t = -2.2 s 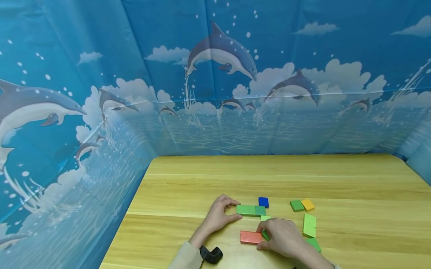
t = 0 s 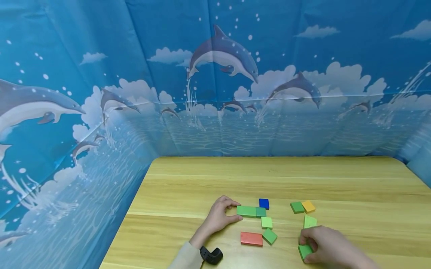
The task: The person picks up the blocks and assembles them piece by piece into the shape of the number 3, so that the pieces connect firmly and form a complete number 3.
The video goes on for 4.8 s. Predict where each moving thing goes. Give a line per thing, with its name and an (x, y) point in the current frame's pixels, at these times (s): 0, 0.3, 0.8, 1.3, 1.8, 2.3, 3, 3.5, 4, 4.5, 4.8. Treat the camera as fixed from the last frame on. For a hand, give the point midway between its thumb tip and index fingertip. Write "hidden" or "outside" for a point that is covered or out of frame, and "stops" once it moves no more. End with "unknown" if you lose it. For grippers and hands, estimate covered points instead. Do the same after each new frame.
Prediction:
green square block: (306, 253) (294, 257) (274, 261) (256, 261) (242, 259) (238, 254) (237, 253) (235, 250) (231, 247) (232, 241) (232, 238)
right hand: (310, 255) (298, 260) (277, 264) (259, 264) (244, 261) (239, 255) (245, 258) (243, 256) (240, 250) (241, 245) (242, 242)

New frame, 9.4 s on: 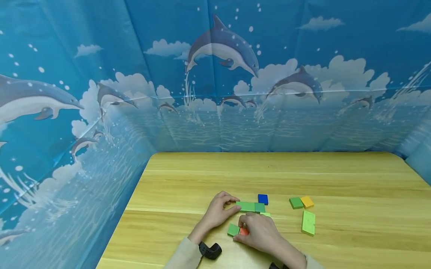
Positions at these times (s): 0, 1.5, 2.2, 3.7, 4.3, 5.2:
green square block: (296, 203) (296, 203) (292, 202) (262, 187) (259, 189) (258, 189)

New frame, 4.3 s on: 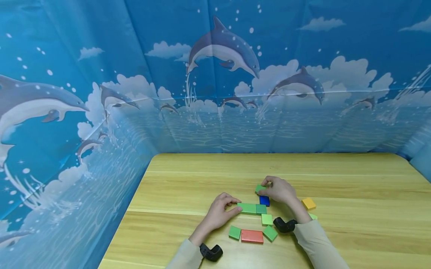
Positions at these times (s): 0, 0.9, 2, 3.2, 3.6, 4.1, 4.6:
light green rectangular block: (314, 217) (314, 217) (314, 217) (314, 217) (310, 222) (298, 225) (286, 207)
right hand: (266, 190) (266, 189) (267, 189) (315, 211) (318, 228) (309, 232) (297, 213)

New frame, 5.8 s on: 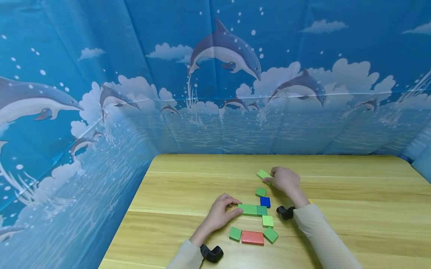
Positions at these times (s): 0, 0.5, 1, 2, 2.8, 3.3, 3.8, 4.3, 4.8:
light green rectangular block: (265, 176) (254, 177) (248, 182) (248, 186) stops
yellow square block: (310, 205) (310, 205) (310, 205) (310, 205) (310, 205) (310, 205) (308, 204) (299, 196) (269, 179)
right hand: (274, 180) (263, 178) (257, 181) (257, 185) (286, 181) (318, 204) (315, 206) (305, 199) (276, 180)

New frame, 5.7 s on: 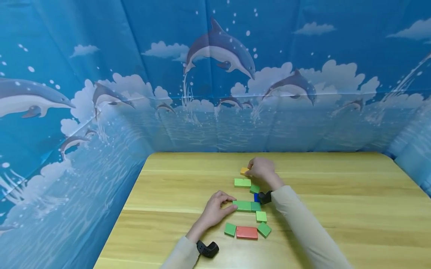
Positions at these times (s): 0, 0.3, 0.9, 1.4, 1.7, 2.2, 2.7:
yellow square block: (244, 171) (233, 173) (227, 179) (228, 181) stops
right hand: (254, 173) (242, 174) (236, 180) stops

